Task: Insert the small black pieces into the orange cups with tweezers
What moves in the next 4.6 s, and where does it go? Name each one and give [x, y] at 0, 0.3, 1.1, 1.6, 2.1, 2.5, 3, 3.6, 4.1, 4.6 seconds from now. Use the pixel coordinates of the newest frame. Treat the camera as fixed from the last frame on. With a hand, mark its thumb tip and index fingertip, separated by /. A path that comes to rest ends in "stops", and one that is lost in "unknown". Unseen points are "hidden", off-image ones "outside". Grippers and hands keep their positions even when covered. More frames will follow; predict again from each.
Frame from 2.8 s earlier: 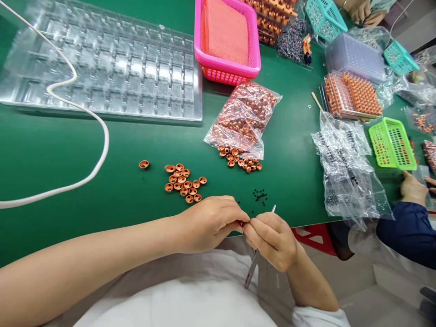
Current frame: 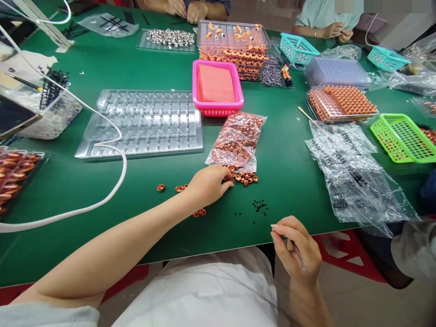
metal tweezers: [294, 248] [302, 235] [288, 227] [288, 226] [287, 232] [283, 231] [272, 228] [269, 232] [267, 235] [264, 238]
orange cup: [231, 179] [232, 194] [237, 204] [238, 205] [237, 205] [238, 208] [237, 209] [237, 210] [237, 209] [239, 212]
left hand: [230, 183]/[228, 181] [230, 194]/[230, 194] [237, 207]/[240, 206] [237, 208]/[239, 206] [237, 208]/[239, 206] [237, 210]/[240, 210] [236, 210]/[240, 210] [237, 210]/[239, 211] [236, 210]/[239, 210] [239, 213]/[241, 213]
right hand: [276, 235]/[274, 231] [302, 234]/[279, 221] [276, 224]/[276, 220] [276, 222]/[276, 218] [274, 227]/[274, 223] [269, 225]/[269, 223] [257, 224]/[255, 219] [255, 227]/[251, 220] [254, 229]/[250, 222] unknown

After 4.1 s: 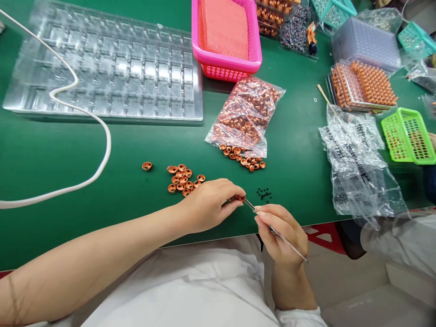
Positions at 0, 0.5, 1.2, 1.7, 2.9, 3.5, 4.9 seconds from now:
metal tweezers: [276, 231] [271, 233] [265, 237] [263, 239] [298, 232] [299, 233] [299, 214]
orange cup: [241, 198] [244, 202] [246, 219] [246, 219] [251, 219] hidden [199, 175]
left hand: [241, 199]/[243, 200] [244, 203]/[246, 203] [250, 218]/[249, 218] [250, 219]/[251, 221] [249, 219]/[250, 217] [213, 182]/[211, 184] [235, 196]/[237, 195]

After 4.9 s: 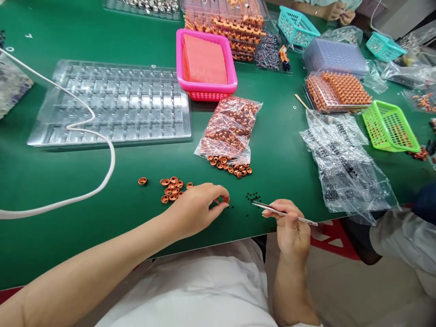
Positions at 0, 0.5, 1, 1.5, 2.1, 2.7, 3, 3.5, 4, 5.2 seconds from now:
metal tweezers: [285, 213] [281, 215] [278, 214] [279, 216] [276, 216] [268, 223] [263, 224] [262, 224] [258, 231] [275, 233]
orange cup: [225, 199] [224, 197] [222, 199] [225, 197] [223, 195] [227, 202] [226, 204] [226, 204] [226, 203] [229, 209]
left hand: [224, 202]/[227, 201] [228, 201]/[229, 198] [229, 200]/[230, 200] [221, 197]/[230, 195] [223, 198]/[228, 196] [228, 204]/[233, 203] [228, 205]/[234, 203] [227, 205]/[234, 204] [227, 204]/[233, 202] [229, 208]/[237, 208]
right hand: [291, 215]/[275, 210] [270, 214]/[271, 209] [267, 212]/[267, 208] [267, 213]/[267, 208] [264, 212]/[263, 208] [255, 218]/[255, 214] [249, 219]/[248, 214] [249, 219]/[246, 213] [244, 224]/[239, 218] [260, 222]/[250, 213]

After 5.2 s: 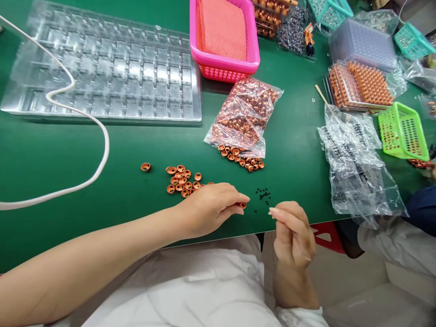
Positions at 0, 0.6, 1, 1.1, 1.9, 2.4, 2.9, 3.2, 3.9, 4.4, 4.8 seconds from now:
metal tweezers: [293, 236] [263, 240] [263, 245] [263, 246] [261, 246] [301, 241] [298, 238] [299, 237] [298, 238] [296, 235] [299, 233]
orange cup: [243, 205] [245, 219] [246, 222] [246, 222] [246, 224] [248, 217] [217, 188] [211, 193] [211, 193] hidden hidden
left hand: [242, 205]/[249, 204] [248, 219]/[253, 219] [250, 221]/[254, 222] [250, 222]/[255, 223] [248, 222]/[253, 227] [247, 220]/[254, 217] [215, 187]/[217, 191] [213, 180]/[213, 181] [239, 164]/[238, 164] [229, 178]/[231, 171] [232, 177]/[230, 175]
right hand: [273, 221]/[268, 213] [257, 230]/[244, 226] [259, 234]/[244, 230] [259, 235]/[244, 230] [255, 234]/[242, 233] [272, 218]/[274, 219] [279, 218]/[281, 219] [278, 217]/[282, 219] [280, 222]/[284, 223] [279, 220]/[283, 220] [280, 219]/[284, 219]

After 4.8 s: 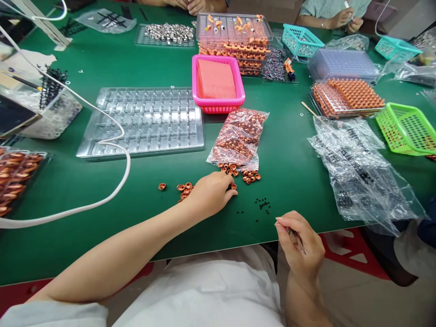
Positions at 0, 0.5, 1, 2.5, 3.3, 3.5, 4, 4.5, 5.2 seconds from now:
metal tweezers: [295, 237] [312, 226] [289, 215] [285, 219] [278, 229] [278, 229] [277, 230] [275, 233] [290, 235]
orange cup: [234, 186] [235, 195] [240, 202] [238, 200] [240, 208] [240, 208] [240, 209] [240, 209] [242, 212]
left hand: [233, 190]/[231, 188] [231, 197]/[238, 197] [236, 205]/[244, 204] [235, 203]/[240, 202] [237, 211]/[245, 210] [237, 211]/[246, 210] [237, 210]/[244, 211] [237, 210]/[245, 211] [239, 213]/[247, 214]
right hand: [277, 225]/[278, 224] [316, 228]/[293, 213] [276, 213]/[276, 208] [272, 215]/[272, 211] [262, 223]/[261, 219] [261, 222]/[260, 219] [260, 225]/[257, 220] [258, 226]/[255, 220] [278, 227]/[265, 216]

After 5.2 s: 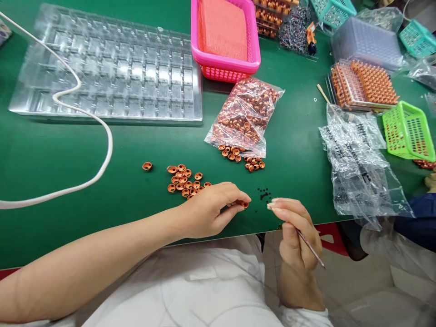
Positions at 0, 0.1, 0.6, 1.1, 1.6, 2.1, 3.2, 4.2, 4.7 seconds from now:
metal tweezers: [300, 235] [292, 233] [266, 236] [265, 240] [265, 242] [264, 242] [276, 246] [263, 244] [260, 241]
orange cup: [245, 204] [245, 206] [246, 216] [246, 218] [248, 221] [248, 221] [249, 218] [248, 223] [247, 222]
left hand: [241, 205]/[250, 206] [242, 207]/[252, 209] [244, 218]/[253, 219] [245, 218]/[254, 222] [245, 222]/[253, 227] [244, 222]/[253, 227] [247, 219]/[255, 222] [244, 223]/[253, 229] [245, 224]/[252, 230]
right hand: [285, 224]/[274, 212] [273, 222]/[267, 212] [257, 228]/[244, 225] [262, 235]/[245, 225] [261, 236]/[246, 230] [260, 238]/[245, 229] [256, 226]/[252, 227] [256, 235]/[245, 229] [251, 231]/[244, 229]

